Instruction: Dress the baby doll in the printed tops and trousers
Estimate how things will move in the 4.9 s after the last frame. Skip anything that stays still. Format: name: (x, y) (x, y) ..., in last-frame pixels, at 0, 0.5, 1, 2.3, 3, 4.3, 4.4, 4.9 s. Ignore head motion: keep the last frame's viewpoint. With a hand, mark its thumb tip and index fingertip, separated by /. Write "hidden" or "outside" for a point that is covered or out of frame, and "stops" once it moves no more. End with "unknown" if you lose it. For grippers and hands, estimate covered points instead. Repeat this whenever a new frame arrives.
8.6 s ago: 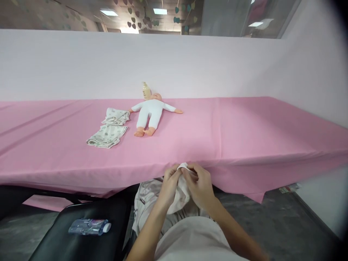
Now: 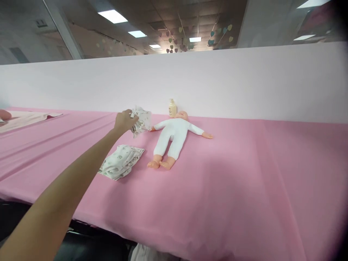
white printed baby top: hidden hidden hidden (214, 201) (192, 146) (214, 162) (215, 170) (211, 172)
folded pastel-print baby trousers: (140, 120) (245, 241) (284, 195) (286, 208) stops
left hand: (137, 117)/(133, 115) outside outside (216, 140)/(221, 130) (152, 115)/(156, 107) (163, 122)/(161, 130) (171, 131)/(168, 138) (183, 143)/(181, 145)

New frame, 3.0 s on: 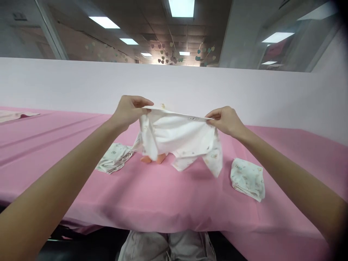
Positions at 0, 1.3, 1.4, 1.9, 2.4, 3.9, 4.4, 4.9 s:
white printed baby top: (179, 136) (195, 151) (197, 159) (195, 164) (195, 154) (193, 148) (194, 147) (193, 154)
folded pastel-print baby trousers: (247, 179) (247, 179) (247, 179) (247, 179) hidden (241, 171) (246, 166) (239, 160)
left hand: (150, 112)/(153, 106) (157, 119)/(155, 127) (163, 128)/(160, 134) (173, 141)/(171, 144) (171, 134)/(171, 135) (169, 156)/(170, 158) (174, 146)/(174, 149) (185, 140)/(184, 139)
right hand: (208, 122)/(204, 121) (225, 120)/(230, 122) (218, 133)/(224, 134) (211, 142)/(213, 143) (211, 139)/(214, 141) (238, 179)/(236, 168) (227, 151)/(226, 149) (198, 142)/(196, 140)

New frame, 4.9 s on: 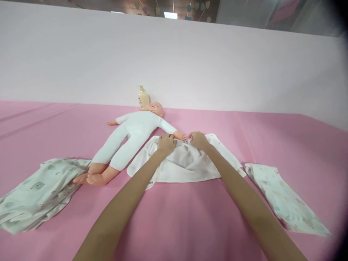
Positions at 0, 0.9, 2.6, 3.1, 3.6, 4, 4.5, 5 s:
white printed baby top: (186, 161) (185, 161) (188, 161) (188, 161) (188, 161) (188, 161) (168, 169) (172, 161)
baby doll with white body: (136, 130) (136, 130) (132, 124) (179, 148) (198, 164) (192, 164) (192, 168) (185, 168)
left hand: (175, 140)/(173, 138) (175, 145)/(179, 140) (137, 116)/(124, 114) (184, 133)/(167, 112) (201, 167)/(194, 133) (189, 162)/(190, 140) (153, 157)/(153, 150) (162, 137)/(158, 131)
right hand: (192, 141)/(189, 139) (190, 142)/(190, 142) (146, 111)/(150, 117) (198, 137)/(201, 132) (210, 160)/(214, 152) (207, 158)/(210, 151) (159, 151)/(156, 144) (166, 130)/(170, 123)

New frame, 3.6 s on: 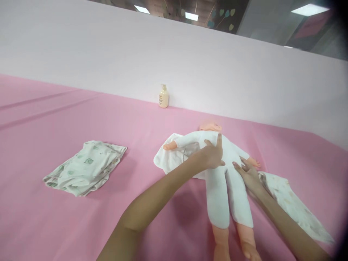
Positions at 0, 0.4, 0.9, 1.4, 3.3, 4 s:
white printed baby top: (182, 154) (182, 154) (184, 165) (187, 158) (184, 157) (183, 155)
baby doll with white body: (223, 163) (218, 163) (217, 166) (218, 166) (210, 162) (208, 165)
left hand: (227, 166)/(220, 136) (216, 160)/(215, 142) (177, 151)/(175, 145) (186, 135)/(180, 129) (188, 135)/(194, 133) (188, 132)/(185, 137)
right hand: (232, 162)/(232, 156) (228, 160)/(229, 154) (180, 148)/(178, 141) (193, 129)/(197, 124) (224, 129)/(219, 136) (212, 135)/(213, 138)

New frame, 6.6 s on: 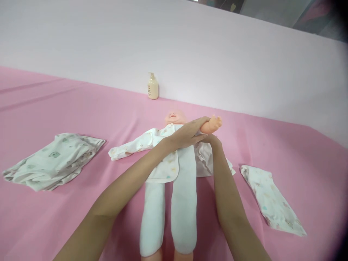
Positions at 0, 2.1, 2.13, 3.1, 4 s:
white printed baby top: hidden (170, 160) (170, 159) (175, 153) (177, 158)
baby doll with white body: (175, 168) (171, 178) stops
left hand: (207, 134)/(210, 129) (192, 130)/(189, 125) (189, 132)/(189, 126) (177, 162)/(170, 135) unknown

